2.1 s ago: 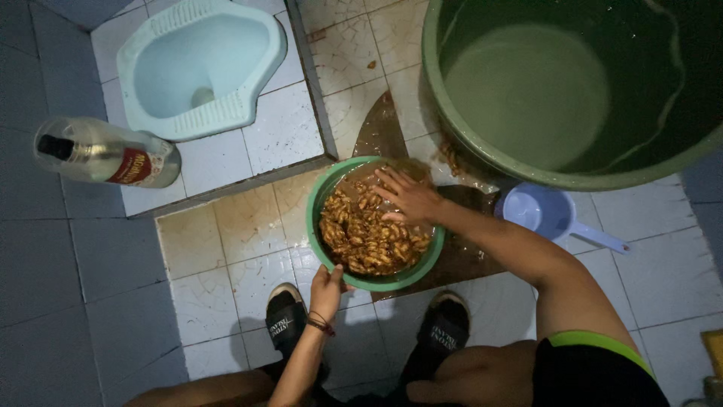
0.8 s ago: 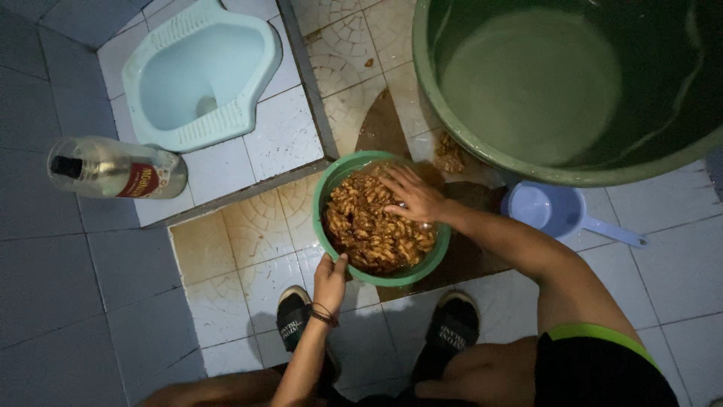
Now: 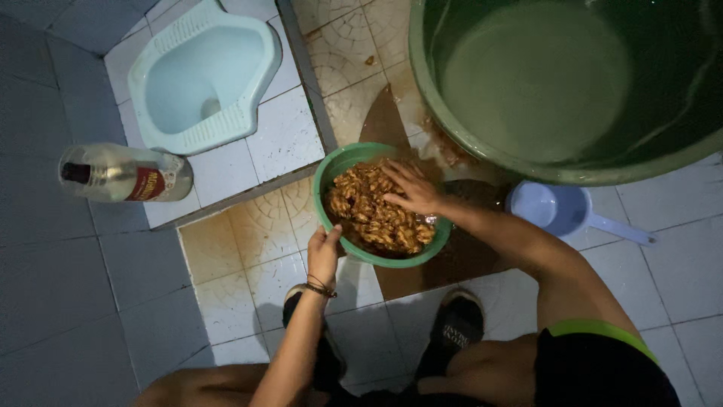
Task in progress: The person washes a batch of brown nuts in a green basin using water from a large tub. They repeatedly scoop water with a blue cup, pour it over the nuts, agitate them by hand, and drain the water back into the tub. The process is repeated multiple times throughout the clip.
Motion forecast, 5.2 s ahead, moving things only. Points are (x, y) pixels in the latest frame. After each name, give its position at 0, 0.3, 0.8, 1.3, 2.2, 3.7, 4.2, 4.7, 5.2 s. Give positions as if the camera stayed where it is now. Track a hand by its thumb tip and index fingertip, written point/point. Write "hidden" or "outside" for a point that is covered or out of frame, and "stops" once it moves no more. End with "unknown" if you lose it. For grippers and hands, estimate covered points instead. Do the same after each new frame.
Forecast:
small green plastic basin: (382, 206) (379, 201) (379, 195) (378, 189) (388, 178) (409, 165) (412, 162) (412, 160) (384, 196)
batch of brown nuts: (378, 211) (378, 207) (379, 199) (381, 191) (386, 184) (414, 172) (422, 169) (424, 165) (383, 198)
left hand: (337, 227)/(342, 229) (332, 216)/(333, 223) (328, 194)/(331, 206) (328, 174)/(328, 189) (346, 154)/(346, 169) (389, 126)/(385, 145) (399, 117)/(392, 138) (400, 112)/(391, 133) (333, 218)/(335, 222)
right hand: (386, 199)/(385, 167) (383, 194)/(382, 162) (379, 183)/(381, 159) (376, 174)/(378, 154) (382, 169)/(381, 148) (398, 157)/(394, 138) (402, 152)/(394, 134) (398, 154)/(391, 135) (395, 197)/(377, 165)

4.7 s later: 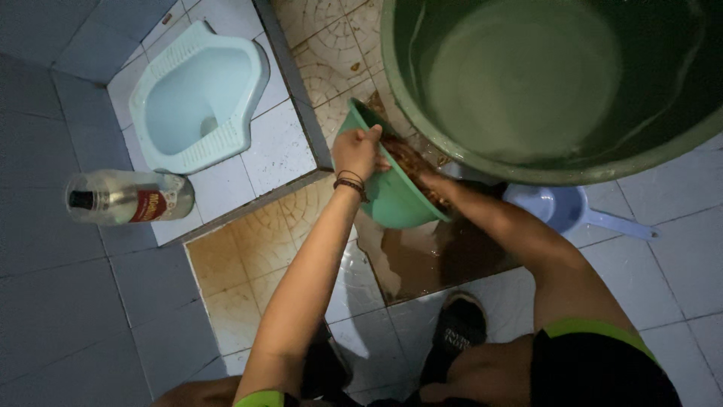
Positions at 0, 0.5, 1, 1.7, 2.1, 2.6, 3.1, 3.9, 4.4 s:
small green plastic basin: (394, 172) (374, 206) (372, 234) (373, 235) (374, 234) (371, 244) (368, 245) (371, 243) (372, 240)
batch of brown nuts: (415, 172) (377, 207) (375, 227) stops
small handful of brown nuts: (407, 131) (407, 131) (407, 131) (407, 131) (407, 131) (407, 131) (407, 131) (407, 131) (419, 112)
left hand: (378, 124)/(371, 147) (324, 231)/(326, 236) (331, 267)/(337, 276) (328, 254)/(319, 259) (325, 256)/(322, 265) (321, 261)/(319, 267) (319, 262)/(316, 266) (320, 257)/(315, 259) (318, 253)/(317, 257)
right hand: (387, 163)/(381, 144) (388, 206)/(368, 175) (440, 153)/(443, 146) (449, 170)/(447, 164) (454, 181)/(446, 170) (476, 173)/(477, 167) (433, 191)/(426, 173) (391, 187)/(383, 151) (415, 150)/(413, 126)

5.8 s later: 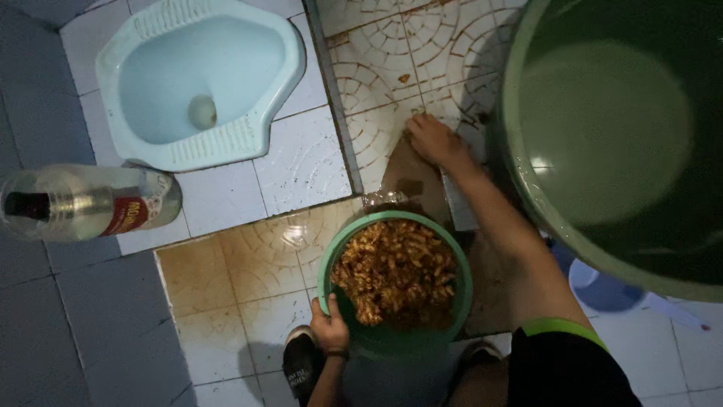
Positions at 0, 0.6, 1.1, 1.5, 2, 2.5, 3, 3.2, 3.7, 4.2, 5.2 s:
small green plastic basin: (394, 284) (399, 285) (396, 284) (398, 286) (399, 283) (396, 282) (422, 297) stops
blue plastic water scoop: (607, 285) (607, 285) (607, 285) (607, 285) (607, 285) (607, 285) (607, 285) (603, 286) (545, 333) outside (650, 197)
batch of brown nuts: (394, 272) (394, 272) (394, 272) (394, 272) (394, 272) (394, 272) (416, 263) (417, 259) (433, 247) (424, 243) (429, 249)
small handful of brown nuts: (423, 131) (419, 104) (422, 118) (464, 131) (478, 214) (478, 191) hidden hidden hidden hidden hidden
left hand: (331, 296)/(329, 299) (333, 296)/(332, 299) (332, 295)/(332, 297) (334, 295)/(332, 300) (338, 294)/(335, 299) (337, 296)/(331, 301) (410, 294)/(384, 269) (441, 289)/(425, 257) (432, 266)/(430, 263) (424, 253)/(419, 257) (444, 261)/(442, 258)
right hand: (416, 139)/(410, 125) (410, 98)/(411, 87) (412, 118)/(415, 115) (461, 133)/(464, 127) (470, 209)/(473, 206) (460, 193)/(462, 178) (551, 295)/(573, 282) (610, 308)/(652, 287) (596, 394)/(600, 344) (722, 158)/outside (704, 320)/(699, 287)

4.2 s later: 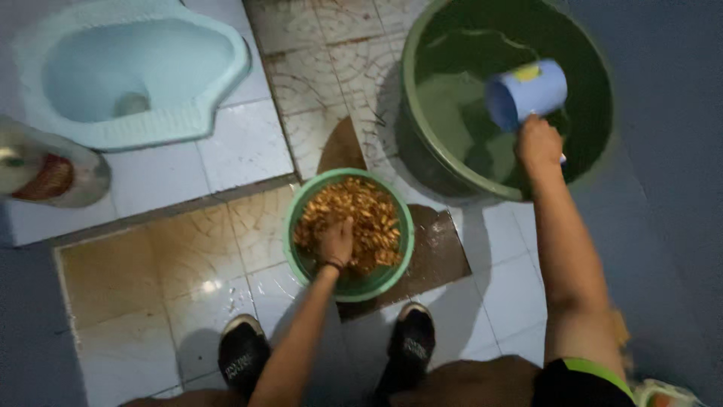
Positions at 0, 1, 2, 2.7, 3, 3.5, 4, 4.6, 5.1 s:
blue plastic water scoop: (526, 94) (477, 109) (379, 212) (375, 182) (478, 64) (463, 139) (496, 87) (400, 180) (437, 210)
left hand: (349, 220)/(346, 230) (366, 226)/(365, 225) (350, 225)/(353, 225) (350, 231)/(347, 224) (321, 237)/(315, 218) (317, 218)/(314, 219) (341, 205)/(341, 199) (341, 208)/(343, 213) (363, 228)/(353, 220)
right hand: (522, 128)/(528, 123) (514, 175)/(510, 162) (423, 243)/(409, 220) (438, 226)/(419, 208) (508, 147)/(511, 131) (485, 154)/(488, 153) (520, 146)/(518, 146) (445, 226)/(445, 212) (464, 243)/(469, 227)

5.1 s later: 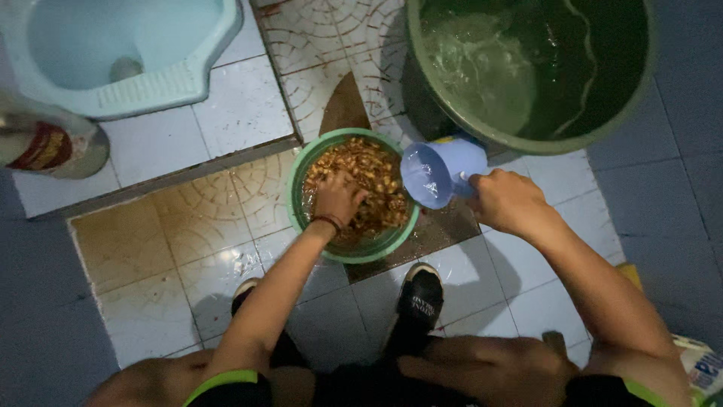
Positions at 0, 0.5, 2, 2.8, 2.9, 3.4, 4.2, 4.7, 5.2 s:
blue plastic water scoop: (441, 173) (413, 159) (529, 43) (424, 186) (421, 188) (417, 179) (458, 203) (469, 196) (469, 196)
batch of brown nuts: (356, 188) (357, 191) (362, 202) (350, 201) (351, 203) (353, 199) (355, 196) (362, 197) (359, 204)
left hand: (365, 197)/(354, 189) (382, 227)/(385, 211) (364, 182)/(354, 194) (395, 216)/(396, 220) (387, 202)/(385, 203) (363, 204)/(361, 197) (375, 190)/(376, 193) (367, 206)/(366, 203) (345, 184)/(317, 176)
right hand: (470, 207)/(475, 190) (457, 213)/(443, 186) (573, 131)/(573, 115) (454, 220)/(455, 197) (456, 221)/(456, 200) (475, 201)/(471, 182) (447, 195)/(453, 175) (385, 217)/(381, 207) (368, 173)/(386, 152)

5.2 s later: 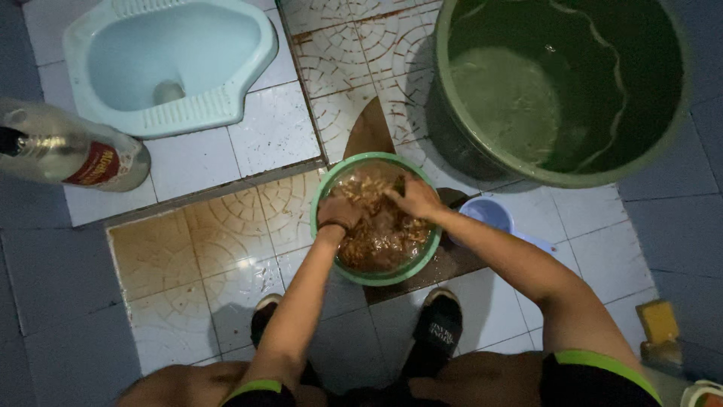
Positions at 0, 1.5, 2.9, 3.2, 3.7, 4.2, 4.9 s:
left hand: (364, 202)/(337, 193) (379, 228)/(375, 198) (376, 170)/(375, 174) (378, 182)/(374, 173) (372, 264)/(377, 233) (377, 261)/(378, 230) (369, 215)/(371, 204)
right hand: (387, 193)/(406, 172) (378, 217)/(380, 199) (384, 169)/(377, 178) (382, 174)/(379, 179) (385, 257)/(377, 226) (379, 270)/(377, 210) (384, 216)/(382, 189)

